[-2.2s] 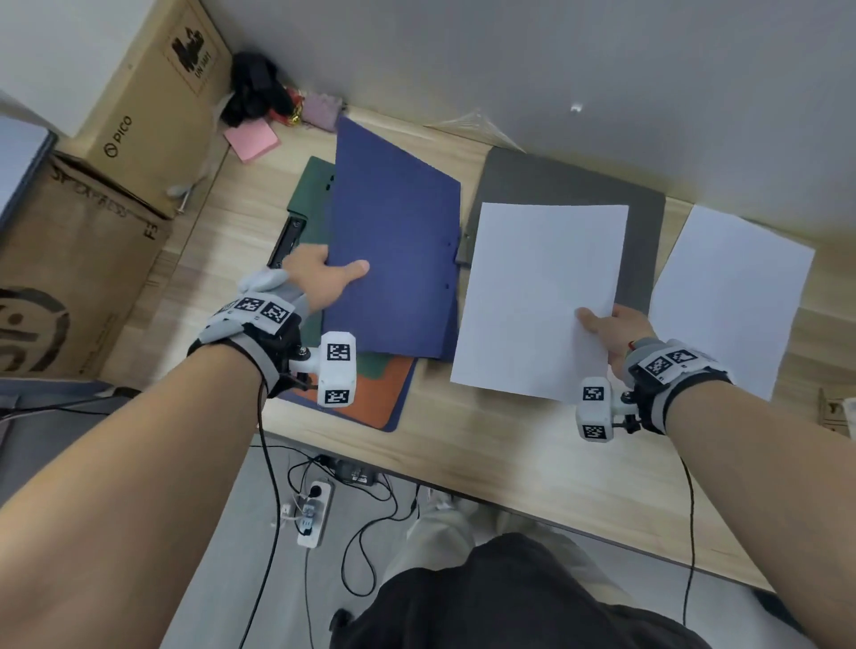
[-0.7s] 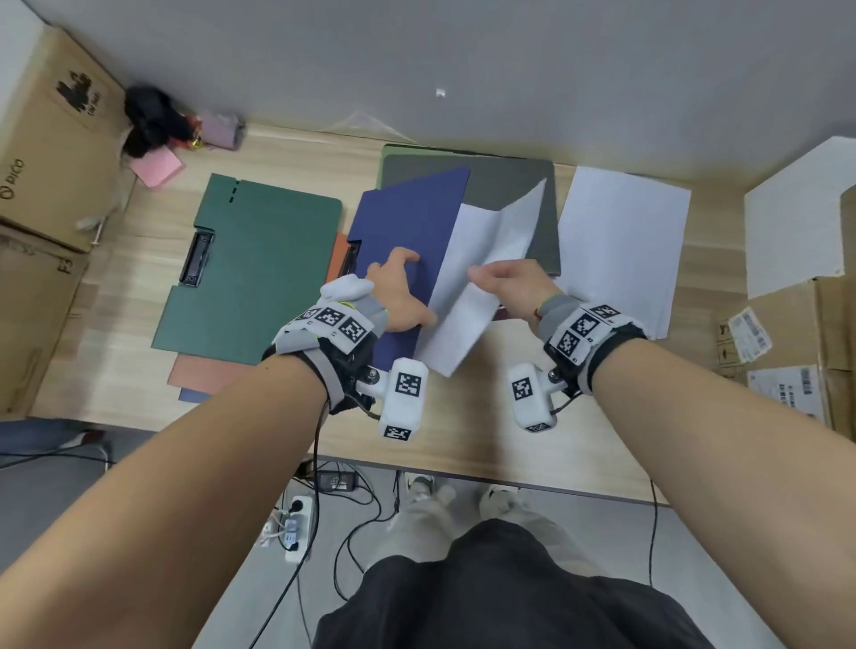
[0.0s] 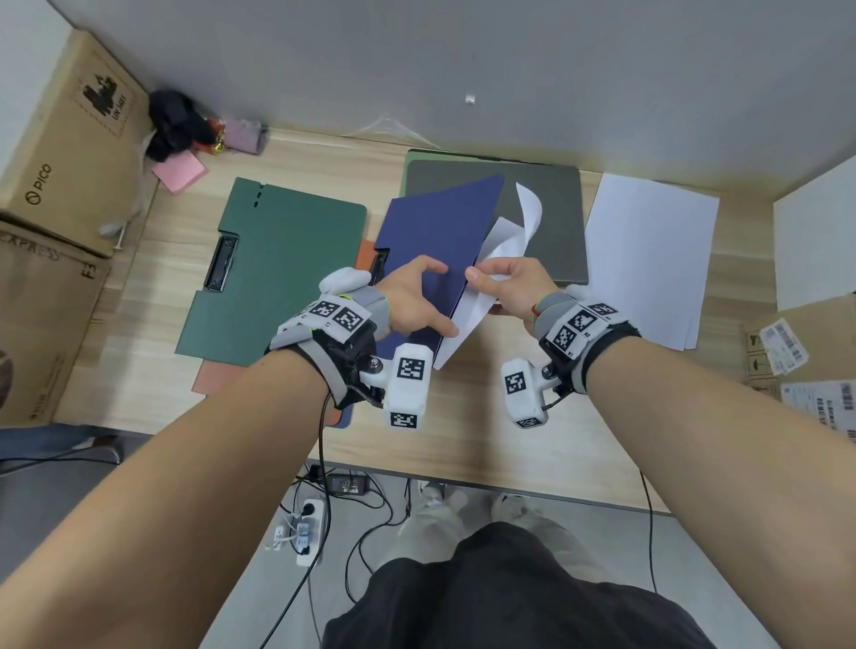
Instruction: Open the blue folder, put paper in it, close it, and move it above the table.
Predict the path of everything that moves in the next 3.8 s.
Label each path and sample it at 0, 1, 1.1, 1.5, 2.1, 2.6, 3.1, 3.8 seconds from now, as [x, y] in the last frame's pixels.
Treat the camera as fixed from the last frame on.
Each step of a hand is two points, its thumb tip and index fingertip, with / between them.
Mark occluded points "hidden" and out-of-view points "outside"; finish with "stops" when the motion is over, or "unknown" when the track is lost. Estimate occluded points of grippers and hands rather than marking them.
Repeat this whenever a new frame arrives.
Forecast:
blue folder: [431, 254] [437, 268] [437, 274] [470, 301] [466, 335] stops
white paper sheet: [492, 261] [517, 247] [517, 247] [565, 243] [654, 235] [570, 346] [570, 348] [560, 348]
left hand: [456, 332]/[443, 272] [424, 293]/[420, 242] [408, 267]/[407, 222] [335, 271]/[317, 249] [356, 327]/[326, 300] [471, 339]/[454, 322] [495, 343]/[470, 344] [486, 350]/[466, 350]
right hand: [466, 270]/[467, 271] [473, 280]/[484, 289] [484, 282]/[495, 291] [596, 332]/[620, 348] [632, 240]/[622, 230] [596, 358]/[631, 299] [591, 344]/[598, 357] [584, 349]/[588, 351]

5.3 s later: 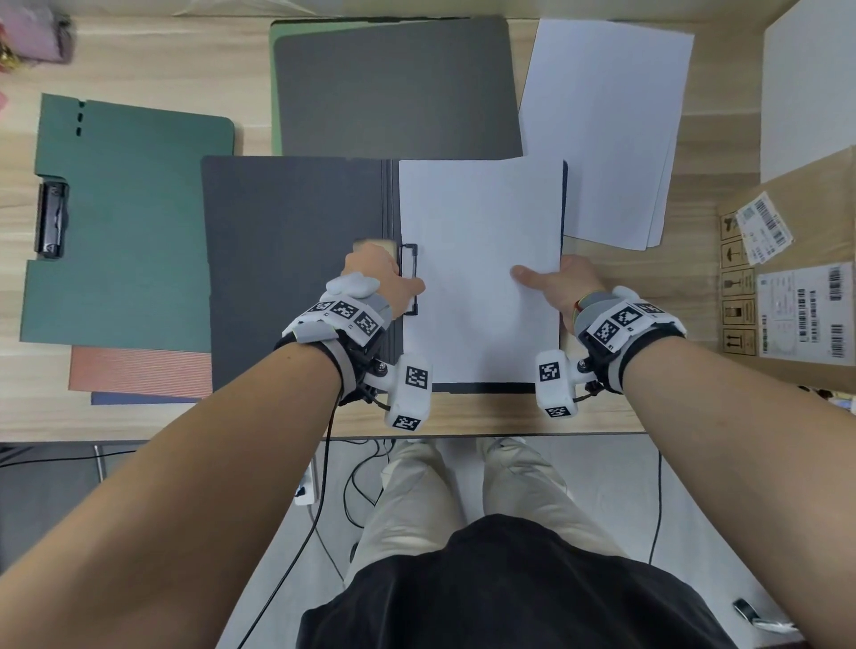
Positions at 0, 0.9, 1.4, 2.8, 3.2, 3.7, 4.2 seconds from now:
blue folder: [388, 274] [388, 274] [388, 274] [388, 274] [372, 279] [490, 274] [480, 282]
left hand: [417, 281]/[394, 291] [418, 282]/[397, 283] [418, 281]/[398, 284] [284, 281]/[198, 273] [244, 181]/[210, 206] [457, 208]/[407, 222] [441, 227]/[428, 231]
right hand: [515, 262]/[540, 267] [542, 287]/[555, 290] [539, 281]/[553, 285] [447, 268]/[457, 246] [440, 266]/[453, 248] [583, 134]/[533, 202] [544, 245]/[544, 250]

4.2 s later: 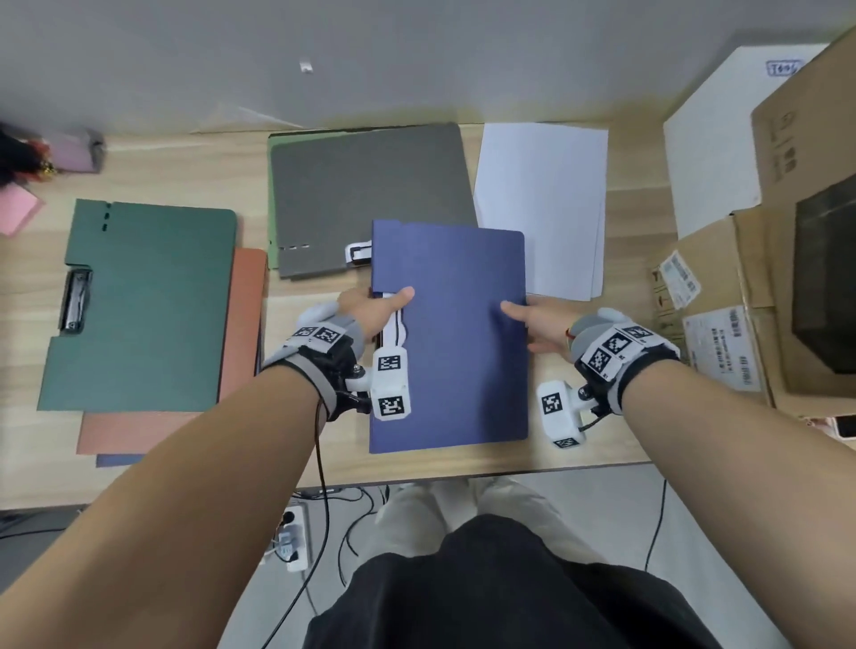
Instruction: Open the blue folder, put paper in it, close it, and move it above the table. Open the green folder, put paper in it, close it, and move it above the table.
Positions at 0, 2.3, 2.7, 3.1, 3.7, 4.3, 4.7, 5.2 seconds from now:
blue folder: [449, 335] [359, 187] [356, 178] stops
left hand: [409, 291]/[400, 295] [315, 246]/[295, 271] [315, 220]/[297, 227] [429, 253]/[429, 247] [493, 310]/[480, 285] [492, 303]/[480, 277] [497, 301]/[477, 272] [485, 267]/[466, 277]
right hand: [498, 301]/[502, 304] [424, 194]/[441, 199] [449, 170]/[453, 165] [555, 245]/[570, 256] [581, 277]/[591, 284] [599, 263]/[603, 274] stops

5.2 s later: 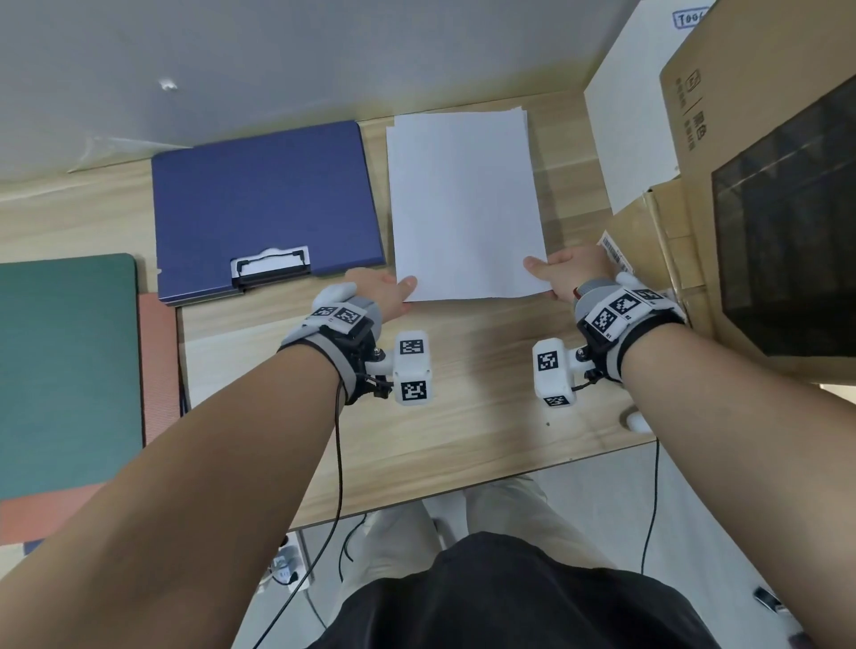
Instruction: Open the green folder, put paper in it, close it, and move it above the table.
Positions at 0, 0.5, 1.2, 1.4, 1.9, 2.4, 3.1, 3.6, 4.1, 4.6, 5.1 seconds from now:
green folder: [60, 375] [60, 375] [60, 375] [60, 375] [60, 375] [74, 363] [110, 341] [317, 351] [320, 365] [320, 365] [277, 400]
white paper sheet: [467, 207] [484, 202] [426, 191] [377, 211] [288, 303] [271, 317] [321, 273] [467, 331] [460, 319] [468, 306] [438, 303]
left hand: [412, 276]/[397, 288] [417, 274]/[403, 287] [378, 255]/[370, 256] [305, 250]/[302, 276] [70, 414]/outside [39, 425]/outside [7, 357]/[12, 423] [253, 386]/[249, 429] [289, 324]/[255, 247] [292, 312]/[273, 258] [268, 200]/[232, 272]
right hand: [529, 257]/[543, 266] [562, 246]/[557, 256] [478, 236]/[473, 231] [405, 208]/[415, 211] [282, 293]/[311, 291] [264, 304]/[278, 298] [312, 267]/[361, 279] [486, 311]/[526, 326] [492, 298]/[498, 310] [492, 284]/[505, 301] [460, 280]/[468, 289]

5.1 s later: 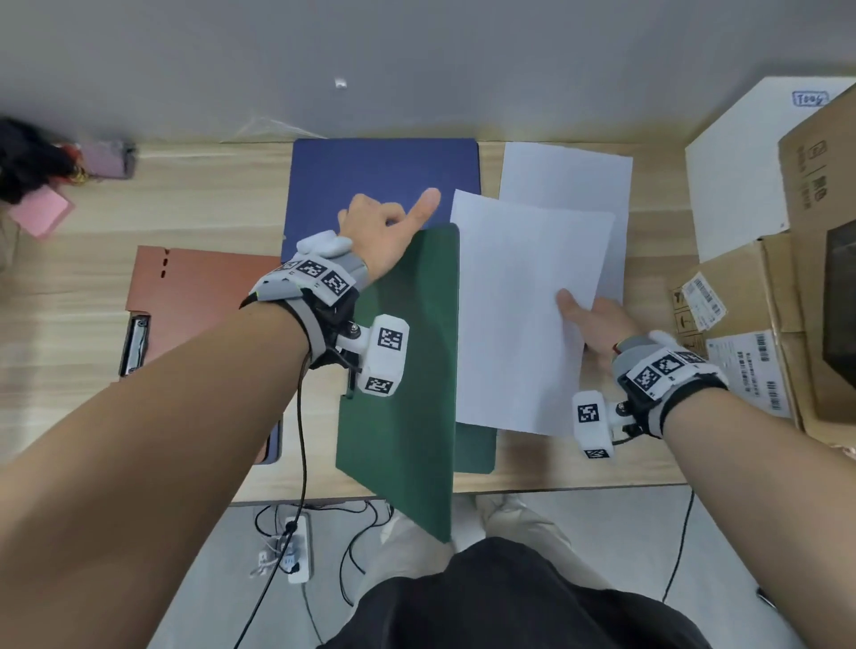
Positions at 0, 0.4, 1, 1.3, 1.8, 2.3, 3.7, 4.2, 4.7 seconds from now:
green folder: [405, 361] [390, 395] [392, 392] [395, 391] [416, 398] [401, 414] [355, 407] stops
white paper sheet: [524, 312] [495, 340] [491, 350] [498, 346] [511, 355] [486, 368] [448, 390] stops
left hand: [431, 188]/[385, 244] [411, 266]/[401, 242] [386, 360]/[361, 294] [390, 358]/[381, 288] [463, 272]/[412, 295] [459, 268]/[426, 273] [393, 387]/[366, 382] [393, 387]/[374, 386] [386, 392]/[379, 379]
right hand: [561, 292]/[560, 303] [525, 316]/[546, 314] [507, 332]/[514, 333] [515, 337]/[521, 335] [523, 339]/[545, 335] [514, 350]/[513, 349] [494, 370]/[498, 364] [488, 369]/[497, 364] [481, 375]/[497, 368]

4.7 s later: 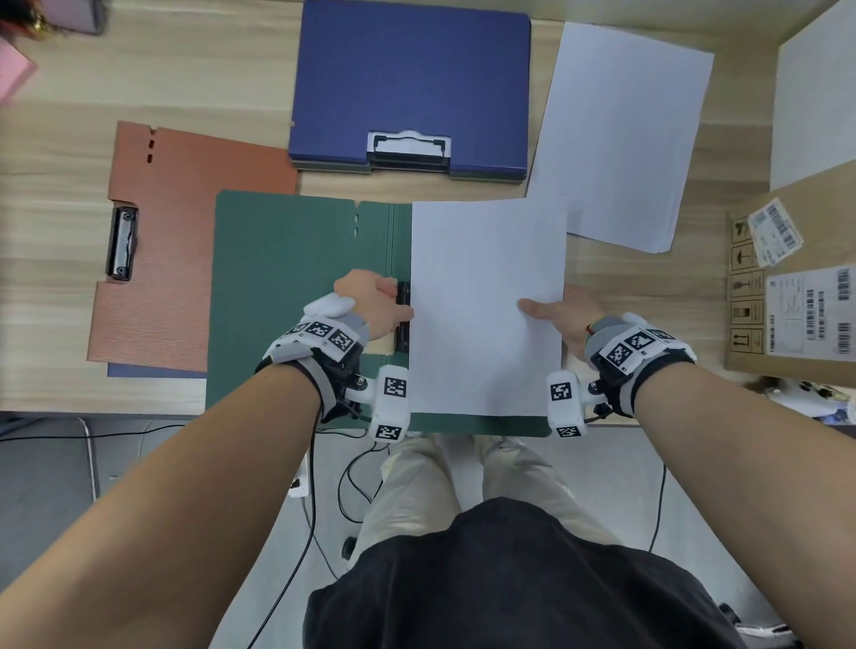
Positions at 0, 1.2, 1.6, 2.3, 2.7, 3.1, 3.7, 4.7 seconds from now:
green folder: [388, 313] [388, 313] [388, 313] [388, 313] [388, 313] [318, 343] [385, 353] [420, 236]
white paper sheet: [487, 308] [478, 316] [479, 317] [449, 339] [449, 339] [449, 339] [449, 339] hidden
left hand: [406, 313]/[398, 299] [419, 311]/[402, 298] [418, 306]/[395, 292] [400, 317]/[379, 307] [300, 296]/[214, 265] [248, 286]/[165, 304] [414, 208]/[380, 238] [339, 152]/[329, 160]
right hand: [511, 301]/[526, 297] [501, 312]/[515, 307] [504, 307]/[524, 307] [545, 331]/[556, 328] [472, 278]/[482, 249] [467, 285]/[484, 250] [461, 205]/[457, 250] [507, 228]/[512, 229]

